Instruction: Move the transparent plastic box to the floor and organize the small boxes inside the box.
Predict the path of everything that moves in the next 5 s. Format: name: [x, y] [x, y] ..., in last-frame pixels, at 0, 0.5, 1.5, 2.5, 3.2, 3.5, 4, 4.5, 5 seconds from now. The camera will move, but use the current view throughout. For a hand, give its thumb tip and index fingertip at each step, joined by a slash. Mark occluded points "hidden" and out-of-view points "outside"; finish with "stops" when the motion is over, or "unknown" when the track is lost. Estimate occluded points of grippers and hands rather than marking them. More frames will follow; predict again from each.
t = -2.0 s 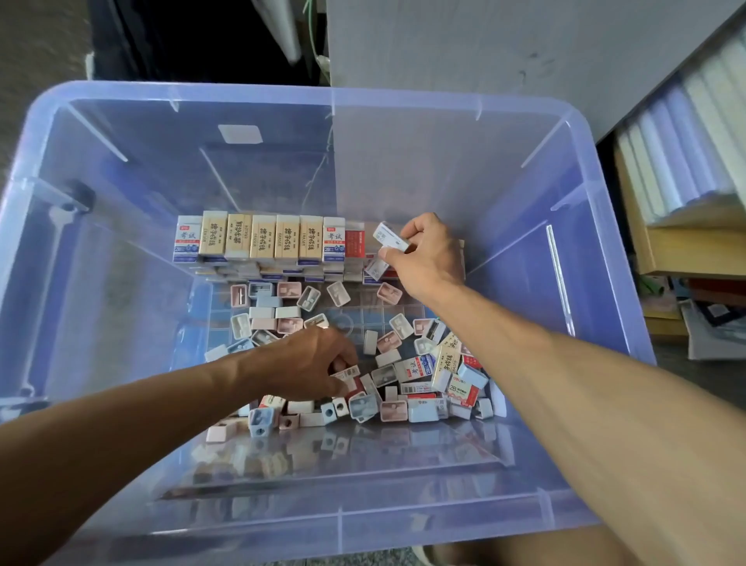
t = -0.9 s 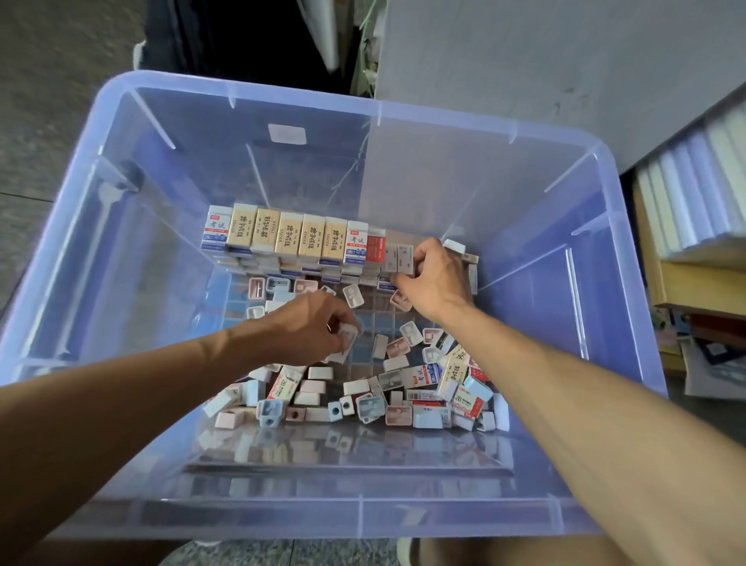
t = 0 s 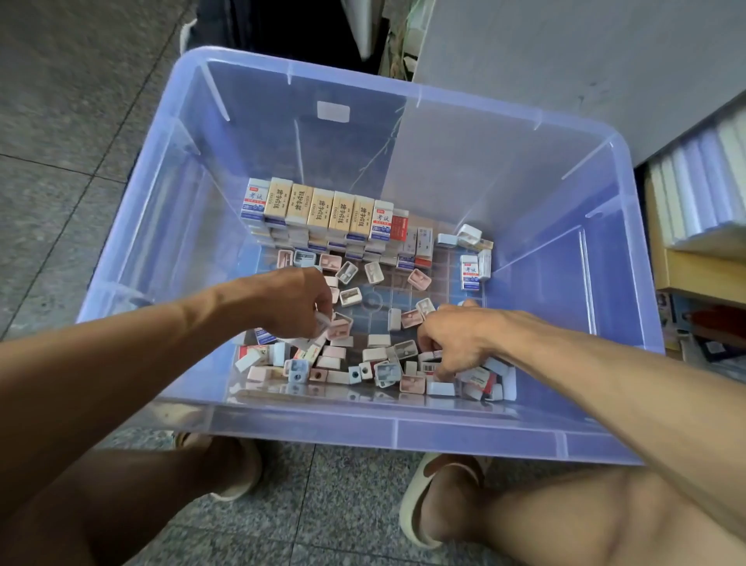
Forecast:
white eraser with grey print: [324, 317] [314, 338] [330, 343] [348, 306] [357, 290] [361, 280] [394, 258] [413, 225] [412, 232]
white eraser with red band: hidden hidden hidden hidden [351, 311] [355, 306] [369, 298] [360, 282] [368, 275]
blue, red and white eraser: [430, 356] [431, 322] [431, 257] [424, 252] hidden hidden hidden hidden hidden
white eraser with barcode sleeve: [403, 349] [419, 351] [441, 236] [435, 235] [427, 241] [429, 231] [433, 230] hidden hidden
left hand: [316, 323]/[330, 328] [313, 337]/[325, 335] [324, 355]/[318, 342] [351, 317]/[351, 309] [359, 297]/[358, 295] [363, 288]/[362, 287] [363, 306]/[369, 286] [352, 278]/[358, 269] [361, 272]/[364, 263]
right hand: [433, 377]/[436, 356] [434, 345]/[430, 355] [439, 241]/[439, 237] [445, 245]/[442, 247] [416, 258]/[430, 232] [424, 246]/[424, 248] [399, 274]/[396, 267] [409, 233]/[412, 241] [423, 238]/[416, 245]

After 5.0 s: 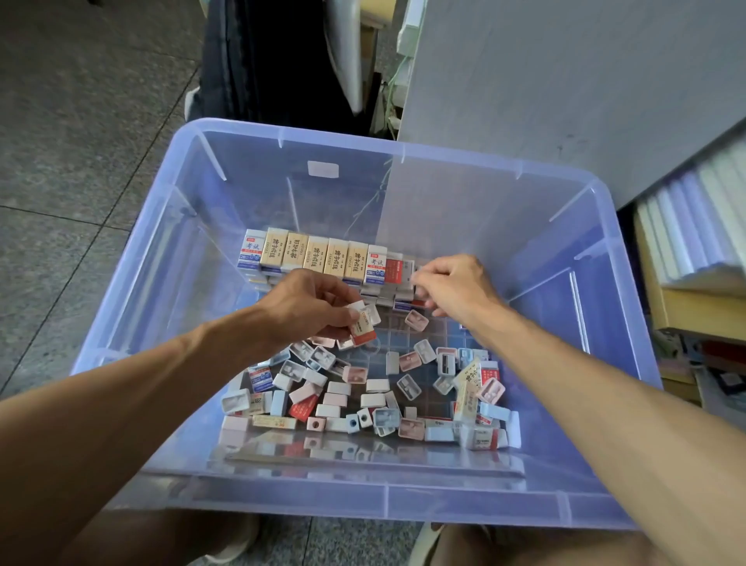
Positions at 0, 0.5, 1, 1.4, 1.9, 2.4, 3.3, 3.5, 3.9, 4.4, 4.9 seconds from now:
white eraser with red band: [361, 323] [423, 287] [424, 276] stops
blue, red and white eraser: hidden hidden [468, 321] [462, 332] [455, 346] [434, 368] [392, 334] [391, 333] [391, 326] stops
tan-sleeved eraser: [467, 391] [467, 391] [467, 391] [467, 391] [467, 391] [443, 390] [420, 370] [419, 368] [421, 360] [418, 357] [418, 354]
left hand: [355, 319]/[358, 310] [376, 328]/[376, 321] [357, 405]/[375, 368] [339, 417]/[371, 381] [339, 409]/[371, 378] [291, 406]/[315, 378] [260, 427]/[290, 381] [261, 399]/[281, 350] [255, 408]/[293, 357] [260, 425]/[278, 379] [263, 433]/[283, 395]
right hand: [417, 281]/[410, 289] [423, 298]/[425, 298] [426, 275]/[435, 296] [479, 327]/[458, 311] [466, 351]/[449, 341] [443, 393]/[454, 383] [400, 356]/[417, 364] [398, 353]/[413, 360] [398, 345]/[412, 350] stops

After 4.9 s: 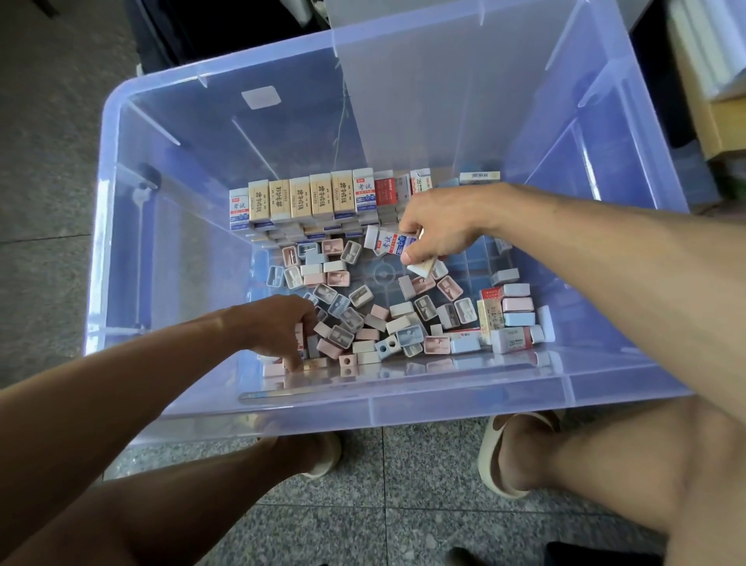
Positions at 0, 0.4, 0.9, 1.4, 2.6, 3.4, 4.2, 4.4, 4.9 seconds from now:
blue, red and white eraser: [388, 242] [388, 238] [392, 226] [424, 191] [386, 178] [382, 184] stops
tan-sleeved eraser: [422, 266] [420, 264] [420, 258] [432, 224] [400, 204] [439, 228] [406, 185] [407, 185] [394, 178]
tan-sleeved eraser: [312, 364] [318, 360] [321, 362] [333, 354] [330, 283] [307, 270] [313, 257] [315, 255] [354, 232]
blue, red and white eraser: hidden hidden [280, 367] [280, 363] [286, 320] [272, 320] [283, 307] [288, 304] [326, 283]
white eraser with red band: hidden hidden hidden hidden [312, 305] [296, 298] [304, 288] [310, 285] [340, 269]
left hand: [301, 372]/[310, 336] [312, 367]/[316, 346] [317, 366]/[331, 364] [334, 353]/[336, 349] [345, 267]/[336, 297] [322, 255]/[319, 292] [325, 247]/[325, 284] [322, 243]/[332, 269] [346, 232]/[356, 254]
right hand: [399, 260]/[417, 260] [397, 255]/[414, 256] [401, 243]/[409, 253] [421, 208]/[429, 225] [388, 180]/[380, 193] [431, 222]/[431, 236] [414, 191]/[409, 185] [426, 185]/[413, 185] [365, 231]/[369, 230]

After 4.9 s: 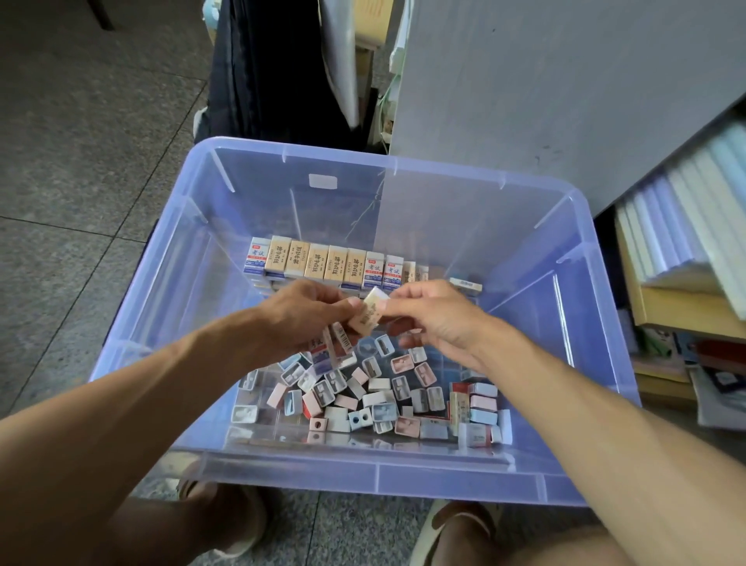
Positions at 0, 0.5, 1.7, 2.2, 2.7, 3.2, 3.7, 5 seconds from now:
tan-sleeved eraser: [369, 310] [422, 275] [425, 276] [425, 276] [425, 276] [425, 276] [425, 276] hidden
blue, red and white eraser: [328, 348] [298, 350] [415, 287] [410, 275] stops
white eraser with red band: [342, 337] [312, 326] [346, 296] [331, 298] [345, 304] [362, 301] [439, 267] [427, 273]
left hand: [357, 306]/[359, 327] [322, 322]/[335, 322] [352, 291]/[344, 278] [340, 293]/[336, 281] [346, 295]/[346, 290] [357, 291]/[354, 287] [360, 273]/[357, 256] [353, 400]/[380, 348]
right hand: [374, 310]/[377, 310] [421, 267]/[426, 268] [423, 292]/[427, 285] [417, 263]/[425, 273] [402, 278]/[414, 277] [438, 267]/[427, 271] [442, 266]/[440, 274] [464, 421]/[442, 388]

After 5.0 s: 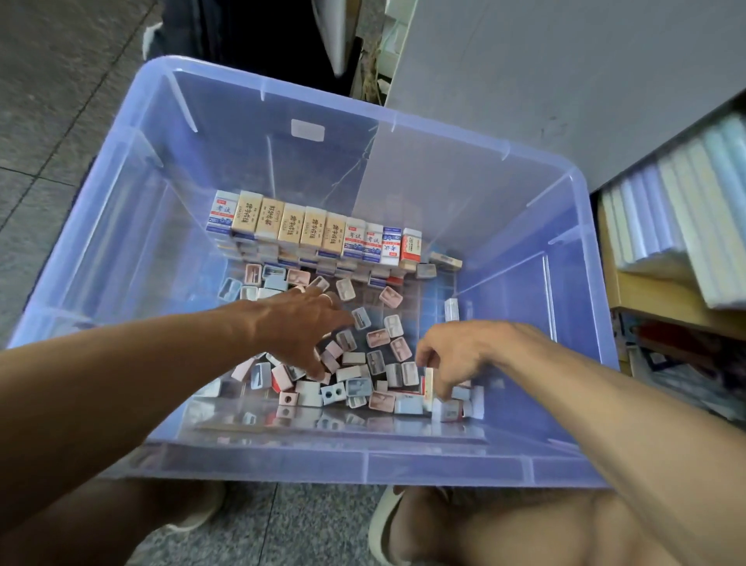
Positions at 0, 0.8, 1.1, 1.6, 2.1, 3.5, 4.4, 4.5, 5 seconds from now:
tan-sleeved eraser: [429, 387] [417, 374] [406, 339] [398, 314] hidden [217, 208] stops
white eraser with red band: hidden hidden [398, 353] [388, 322] [377, 289] [242, 197] [241, 215] [243, 210] [246, 207]
red-sleeved eraser: [276, 382] [276, 382] [257, 392] [266, 398] [316, 355] [202, 320] [218, 317] [219, 320] [259, 302]
left hand: [327, 374]/[356, 321] [291, 377]/[341, 333] [254, 389]/[296, 352] [244, 404]/[264, 385] [293, 343]/[300, 339] [243, 320]/[238, 320] [242, 324]/[244, 317] [243, 325]/[244, 315] [262, 304]/[264, 290]
right hand: [439, 397]/[417, 363] [423, 404]/[420, 377] [397, 366]/[415, 349] [388, 343]/[399, 336] [368, 304]/[372, 300] [219, 208]/[230, 212] [245, 230]/[251, 212] [245, 222]/[251, 203] [268, 283]/[276, 287]

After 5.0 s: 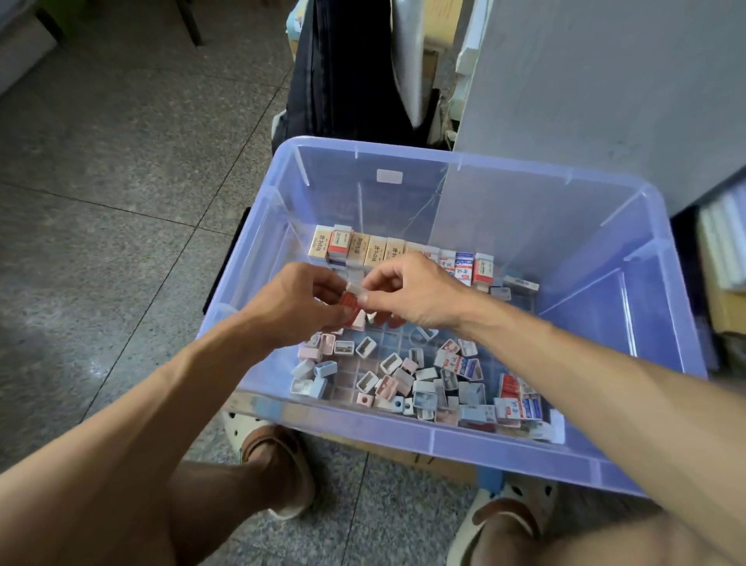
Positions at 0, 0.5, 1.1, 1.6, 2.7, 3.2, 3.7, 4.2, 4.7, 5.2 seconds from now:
red-sleeved eraser: [351, 302] [532, 242] [554, 224] [546, 222] [493, 235] [376, 246] [357, 243] stops
tan-sleeved eraser: [532, 420] [532, 420] [537, 424] [539, 426] [477, 297] [352, 265] [337, 251] [359, 248] [369, 227] [387, 247]
blue, red and white eraser: [519, 408] [519, 408] [519, 408] [526, 411] [437, 326] [350, 298] [347, 285] [363, 282] [346, 273] [345, 268]
red-sleeved eraser: [509, 386] [509, 386] [509, 386] [521, 398] [461, 339] [435, 321] [409, 304] [383, 286] [368, 251] [365, 247]
left hand: [351, 316]/[353, 304] [417, 341]/[416, 333] [514, 417]/[541, 371] [516, 424]/[543, 395] [449, 356]/[459, 320] [364, 318]/[366, 292] [363, 301]/[352, 279] [378, 301]/[375, 275] [368, 286]/[357, 266] [369, 279]/[359, 264]
right hand: [356, 299]/[362, 302] [540, 238]/[544, 239] [563, 214]/[561, 219] [559, 214]/[555, 220] [500, 230]/[498, 233] [383, 239]/[384, 240] [355, 249]/[359, 240] [375, 276]/[374, 275] [385, 233]/[387, 234] [393, 252]/[402, 251]

